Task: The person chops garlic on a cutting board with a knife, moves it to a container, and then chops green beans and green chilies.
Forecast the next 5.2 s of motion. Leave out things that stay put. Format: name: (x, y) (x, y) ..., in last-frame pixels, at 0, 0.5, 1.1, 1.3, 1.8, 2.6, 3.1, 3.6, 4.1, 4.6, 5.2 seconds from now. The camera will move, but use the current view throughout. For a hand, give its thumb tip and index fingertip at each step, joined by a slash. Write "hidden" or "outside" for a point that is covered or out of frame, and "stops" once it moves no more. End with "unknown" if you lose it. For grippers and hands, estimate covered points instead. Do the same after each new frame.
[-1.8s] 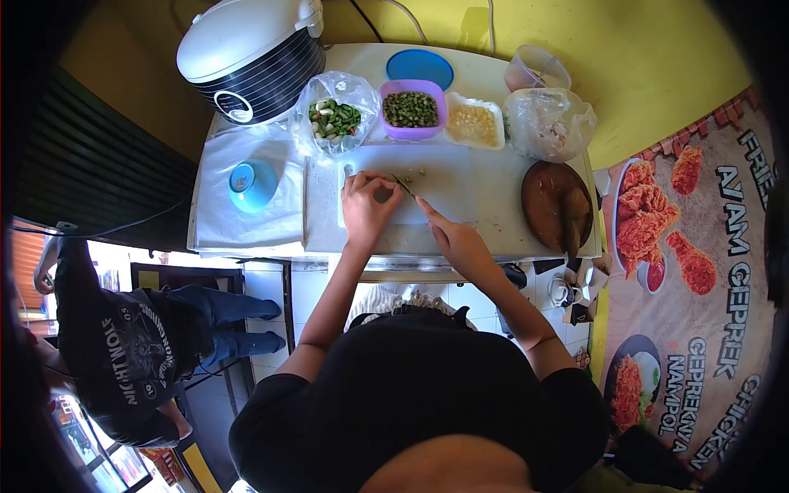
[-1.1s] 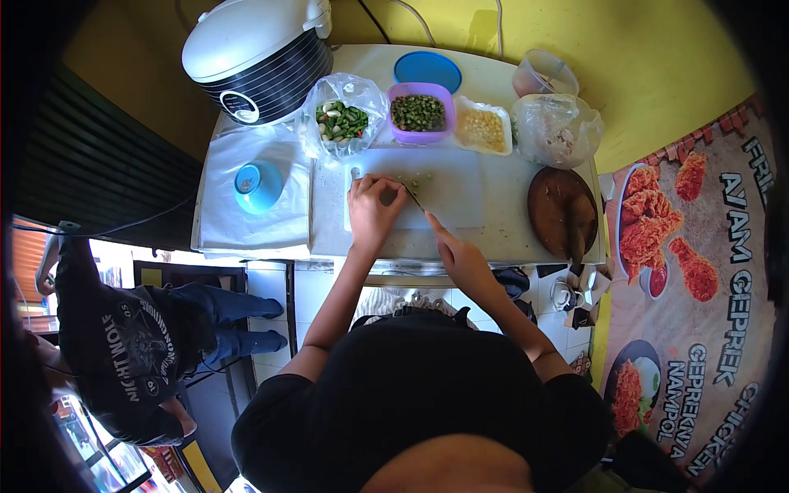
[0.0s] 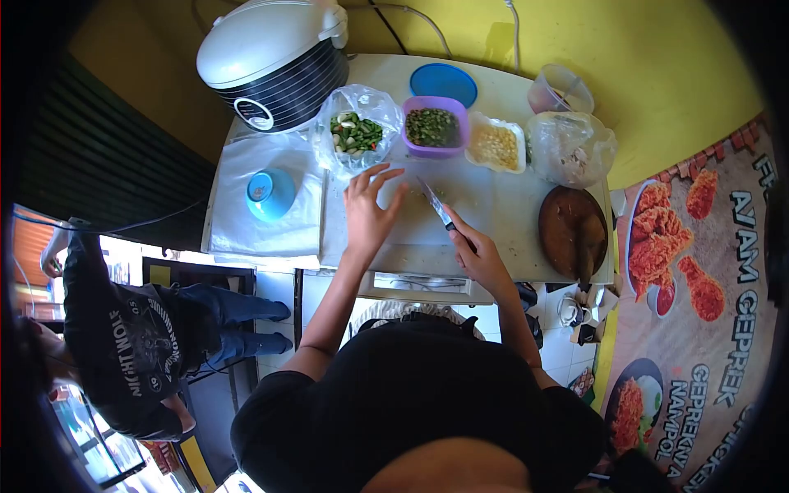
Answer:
small black-handled knife: (440, 210) (442, 204) (450, 205) (452, 212) (441, 219) (432, 216) (434, 226) (433, 230) (439, 220) (437, 219) (429, 213)
small green chili: hidden (350, 144) (385, 167) (411, 206) (418, 206) (418, 207) (418, 211) (414, 209) stops
left hand: (405, 189)/(399, 175) (351, 149)/(349, 144) (377, 176)/(377, 169) (408, 212)/(409, 205) (414, 214)/(412, 206) (414, 214)/(414, 207) (414, 219)/(411, 211) (409, 217)/(405, 210) (417, 212)/(414, 206) stops
right hand: (452, 235)/(447, 206) (453, 222)/(447, 197) (465, 230)/(456, 203) (463, 233)/(458, 202) (456, 247)/(447, 217) (444, 243)/(440, 214) (445, 258)/(442, 225) (444, 263)/(442, 229) (448, 246)/(447, 215) (448, 247)/(445, 214) (439, 245)/(435, 211)

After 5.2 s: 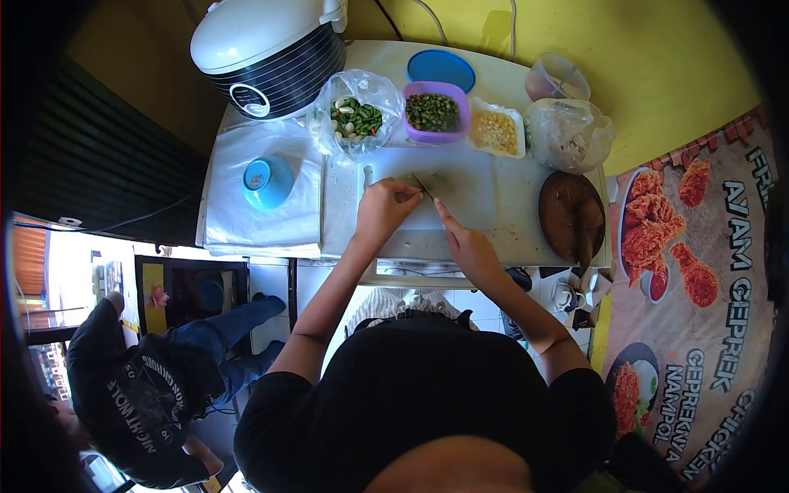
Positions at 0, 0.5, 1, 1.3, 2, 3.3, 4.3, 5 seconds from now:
small black-handled knife: (433, 200) (444, 216) (436, 209) (436, 207) (438, 215) (449, 198) (451, 194) (437, 201)
left hand: (417, 197)/(412, 194) (419, 198)/(412, 195) (417, 198)/(409, 194) (416, 199)/(409, 195) (412, 200)/(405, 199) (425, 194)/(420, 191) (338, 113)/(338, 110) (341, 134)/(344, 134)
right hand: (443, 232)/(439, 197) (455, 247)/(454, 213) (445, 238)/(443, 205) (446, 240)/(442, 205) (450, 245)/(447, 212) (456, 227)/(453, 195) (460, 214)/(461, 222) (447, 217)/(442, 198)

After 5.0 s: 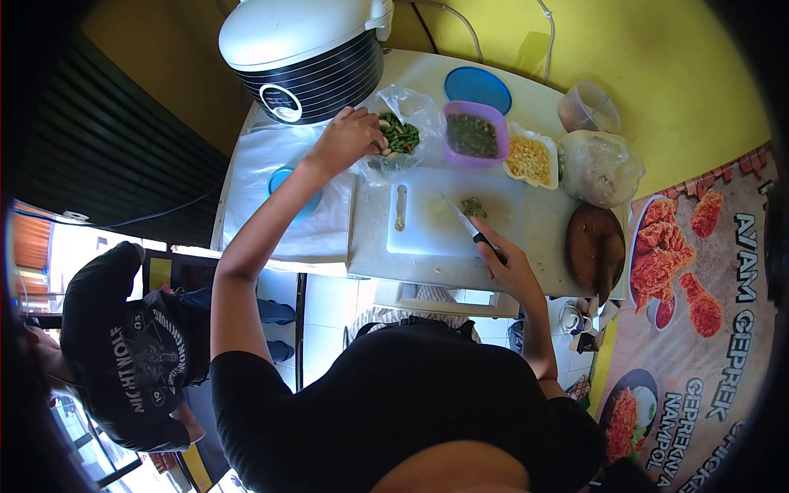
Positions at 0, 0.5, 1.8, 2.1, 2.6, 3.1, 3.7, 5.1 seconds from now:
small black-handled knife: (471, 228) (491, 236) (470, 231) (480, 238) (473, 234) stops
small green chili: (381, 145) (434, 195) (458, 224) (458, 219) (457, 219) (455, 221) stops
left hand: (376, 148)/(379, 149) (427, 197)/(434, 190) (456, 233)/(455, 223) (456, 229)/(452, 220) (455, 227)/(451, 220) (452, 227)/(448, 221) (450, 223)/(447, 215) (447, 225)/(442, 220)
right hand: (481, 245)/(475, 224) (500, 258)/(496, 230) (478, 264)/(477, 231) (488, 266)/(486, 237) (481, 269)/(480, 237) stops

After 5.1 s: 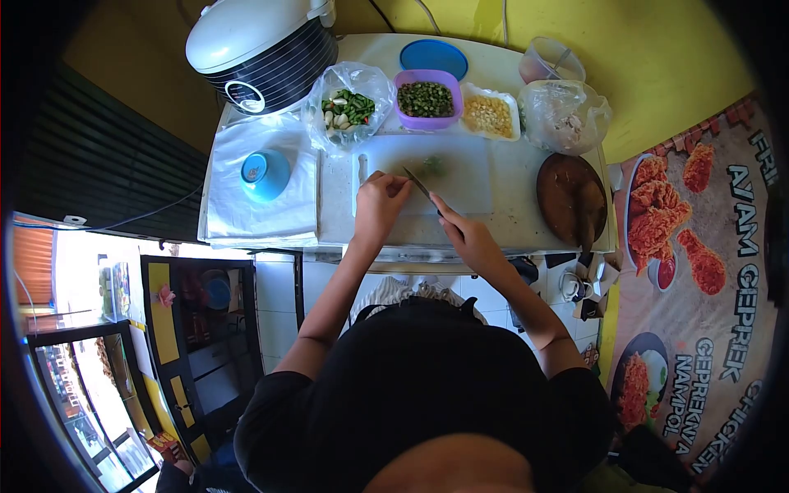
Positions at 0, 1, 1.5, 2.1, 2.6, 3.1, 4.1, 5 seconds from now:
small black-handled knife: (428, 194) (439, 200) (433, 195) (441, 182) (435, 186) (445, 185) (439, 189) (433, 187)
small green chili: hidden hidden hidden hidden (337, 100) (348, 121) (422, 180) (422, 179)
left hand: (407, 186)/(403, 182) (405, 182)/(399, 178) (407, 175)/(403, 165) (339, 108)/(331, 111) (336, 106)/(333, 102) (349, 129)/(348, 115) (419, 186)/(416, 177) (417, 186)/(416, 176)
right hand: (442, 223)/(436, 191) (451, 225)/(444, 195) (446, 218)/(441, 189) (453, 206)/(448, 178) (449, 207)/(440, 179) (456, 207)/(449, 180) (453, 219)/(447, 189) (446, 221)/(439, 190)

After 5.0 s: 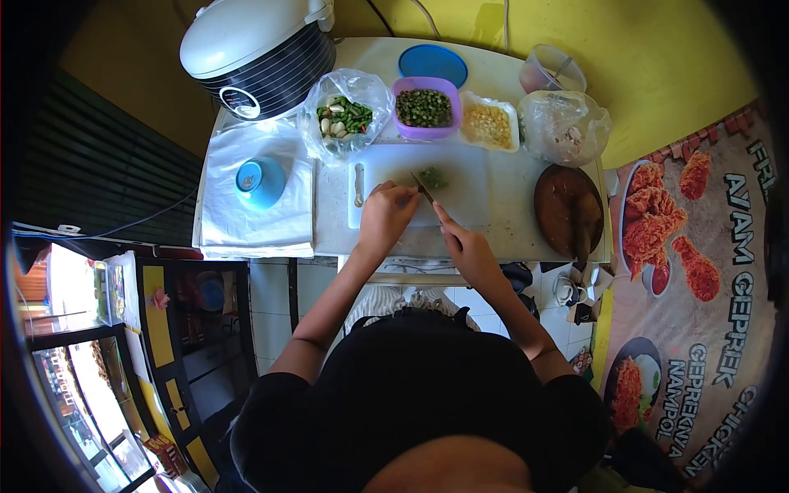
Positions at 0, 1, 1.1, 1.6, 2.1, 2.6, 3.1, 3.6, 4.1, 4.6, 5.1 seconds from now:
small black-handled knife: (430, 198) (435, 199) (432, 198) (431, 202) (428, 202) (433, 211) (429, 207) (425, 207) (425, 207) (430, 215) (434, 219)
left hand: (414, 197)/(413, 187) (415, 197)/(409, 193) (416, 197)/(410, 193) (416, 197)/(410, 193) (414, 197)/(409, 195) (412, 199)/(406, 195) (412, 200)/(405, 198) (411, 203)/(404, 201) (409, 201)/(402, 197) (413, 204)/(407, 201) (408, 197)/(401, 193)
right hand: (443, 234)/(437, 202) (447, 231)/(443, 198) (444, 231)/(440, 198) (445, 237)/(439, 203) (441, 236)/(431, 203) (445, 249)/(439, 214) (443, 239)/(436, 206) (439, 242)/(430, 206) (441, 241)/(430, 210) (443, 251)/(435, 216) (449, 253)/(442, 221)

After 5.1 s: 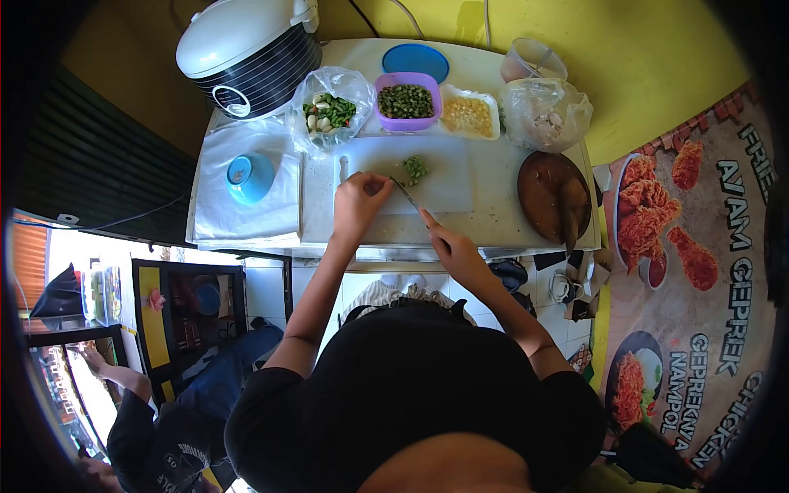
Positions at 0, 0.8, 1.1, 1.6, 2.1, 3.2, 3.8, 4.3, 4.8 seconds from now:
small black-handled knife: (415, 206) (409, 196) (406, 193) (430, 193) (450, 180) (422, 189) (428, 192) stops
small green chili: hidden hidden hidden hidden hidden hidden (328, 110) (342, 125) (391, 185)
left hand: (390, 186)/(384, 183) (387, 187)/(383, 184) (387, 187)/(383, 184) (390, 176)/(386, 174) (386, 171)/(381, 164) (333, 107)/(327, 106) (327, 118)/(323, 111) (336, 130)/(331, 120) (390, 188)/(388, 179)
right hand: (432, 239)/(424, 207) (427, 228)/(416, 196) (424, 225)/(411, 195) (442, 220)/(434, 189) (454, 198)/(455, 177) (430, 200)/(429, 203) (437, 206)/(446, 214) (440, 208)/(447, 218) (434, 213)/(442, 227)

